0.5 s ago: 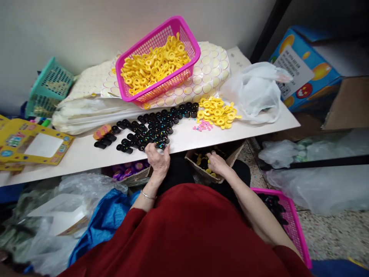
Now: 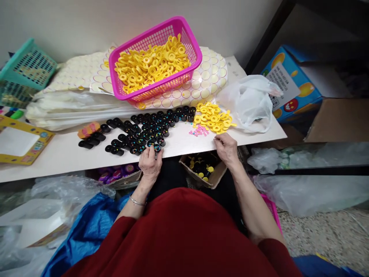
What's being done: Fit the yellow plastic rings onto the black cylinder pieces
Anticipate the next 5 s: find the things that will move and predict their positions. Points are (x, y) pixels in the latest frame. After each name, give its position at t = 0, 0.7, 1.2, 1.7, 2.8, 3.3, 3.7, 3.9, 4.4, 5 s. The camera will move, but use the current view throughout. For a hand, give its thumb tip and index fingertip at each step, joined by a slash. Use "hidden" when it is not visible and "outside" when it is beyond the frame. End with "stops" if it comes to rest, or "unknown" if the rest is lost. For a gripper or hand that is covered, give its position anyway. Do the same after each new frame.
black cylinder piece: (157, 148) (186, 147) (193, 141) stops
yellow plastic ring: hidden hidden hidden hidden hidden hidden hidden hidden (220, 130) (199, 150)
left hand: (161, 151)/(152, 146) (189, 151)/(187, 145) (197, 145)/(195, 136) (198, 146)/(196, 137) (196, 146)/(199, 140) (195, 146)/(200, 140) (199, 146)/(199, 139) (199, 147)/(198, 139) (199, 147)/(198, 139) (199, 147)/(197, 146)
right hand: (214, 140)/(211, 141) (202, 142)/(201, 145) (203, 144)/(202, 145) (207, 137)/(205, 139) (198, 140)/(196, 143) (198, 141)/(196, 144) (204, 138)/(203, 138) (217, 132)/(218, 130) (212, 130)/(215, 127) (199, 155)/(199, 146)

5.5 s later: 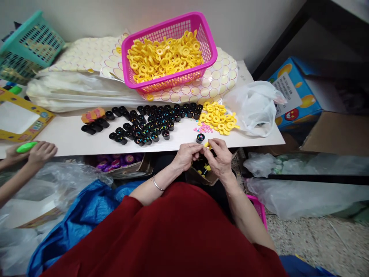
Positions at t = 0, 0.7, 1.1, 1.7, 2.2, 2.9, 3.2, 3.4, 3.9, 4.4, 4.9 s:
black cylinder piece: (200, 138) (201, 137) (201, 139) (202, 140) (200, 139) (201, 138) (203, 145) (204, 149) (215, 173) (229, 188) hidden
yellow plastic ring: (206, 145) (203, 135) (202, 137) (204, 138) (200, 137) (206, 134) (206, 136) (210, 149) (222, 176) (233, 192) (227, 191)
left hand: (204, 145)/(202, 149) (200, 132)/(202, 133) (200, 132)/(202, 136) (201, 131)/(201, 137) (202, 130)/(201, 137) (205, 130)/(200, 136) (203, 139)/(203, 138) (212, 160)/(213, 150) (225, 185)/(223, 179) (232, 198)/(231, 196) (228, 195)/(226, 194)
right hand: (205, 148)/(204, 139) (198, 137)/(199, 129) (205, 133)/(208, 131) (202, 131)/(205, 134) (201, 131)/(205, 135) (198, 133)/(204, 135) (199, 135)/(205, 137) (209, 147)/(213, 148) (231, 181)/(225, 176) (241, 202)/(234, 187) (226, 195)/(225, 183)

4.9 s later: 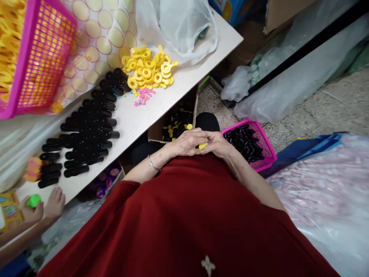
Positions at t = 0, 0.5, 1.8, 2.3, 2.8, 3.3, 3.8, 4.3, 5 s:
yellow plastic ring: (203, 145) (207, 147) (178, 131) hidden hidden hidden hidden hidden hidden
black cylinder piece: hidden hidden hidden hidden (126, 122) (138, 112) stops
left hand: (206, 149)/(205, 148) (211, 151)/(209, 149) (163, 133)/(160, 124) (121, 134)/(111, 141) (133, 120)/(125, 119) (121, 114)/(74, 94) unknown
right hand: (201, 152)/(198, 140) (206, 148)/(202, 141) (170, 134)/(172, 126) (165, 112)/(164, 113) (149, 98)/(148, 101) (144, 93)/(145, 97) (152, 101)/(149, 104) (154, 104)/(153, 103) (154, 104)/(155, 107)

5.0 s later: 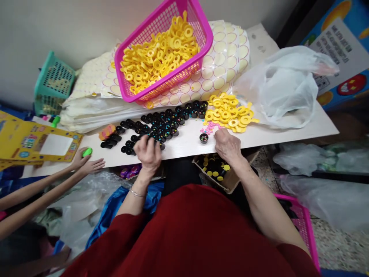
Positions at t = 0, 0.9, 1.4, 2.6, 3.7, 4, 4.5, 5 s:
yellow plastic ring: hidden hidden hidden (205, 117) (197, 136) (199, 138) stops
left hand: (157, 146)/(153, 140) (206, 141)/(207, 138) (204, 143)/(206, 141) (205, 142)/(205, 137) (199, 140)/(197, 134) (199, 131)/(200, 137) (202, 131)/(203, 136) (202, 128)/(201, 136)
right hand: (217, 136)/(214, 137) (204, 135)/(202, 137) (204, 136)/(203, 140) (205, 120)/(207, 119) (199, 134)/(201, 135) (200, 133)/(200, 132) (202, 131)/(202, 132) (202, 130)/(203, 133)

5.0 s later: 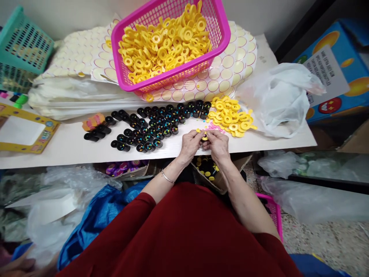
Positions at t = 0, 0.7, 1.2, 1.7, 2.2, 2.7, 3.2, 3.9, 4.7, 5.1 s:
yellow plastic ring: (204, 138) (207, 140) (207, 139) (207, 141) (210, 142) (208, 146) (208, 152) (214, 167) (208, 170) (209, 171)
left hand: (207, 129)/(204, 137) (208, 132)/(205, 141) (209, 132)/(206, 139) (209, 131)/(203, 141) (217, 149)/(211, 141) (213, 153)/(212, 146) (209, 159)/(213, 148) (213, 179)/(219, 164) (207, 180)/(212, 172) (201, 184)/(210, 167)
right hand: (206, 131)/(205, 134) (209, 132)/(207, 135) (209, 133)/(209, 135) (209, 134)/(209, 137) (218, 137)/(214, 139) (210, 142)/(209, 143) (214, 137)/(207, 145) (213, 172)/(207, 156) (204, 181)/(198, 163) (203, 173)/(201, 160)

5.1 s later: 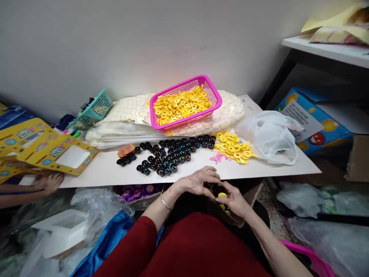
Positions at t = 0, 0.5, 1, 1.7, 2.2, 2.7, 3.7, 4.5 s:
black cylinder piece: hidden hidden hidden (208, 155) (212, 161) (214, 162) stops
left hand: (215, 204)/(222, 188) (202, 163)/(200, 159) (204, 145)/(203, 145) (207, 152)/(207, 156) (215, 166)/(216, 158) (217, 168)/(216, 160) stops
right hand: (216, 198)/(214, 185) (227, 196)/(225, 189) (230, 169)/(227, 168) (217, 162)/(217, 164) (228, 164)/(225, 166) (226, 161)/(224, 163) (220, 157)/(217, 158) (224, 163)/(223, 167)

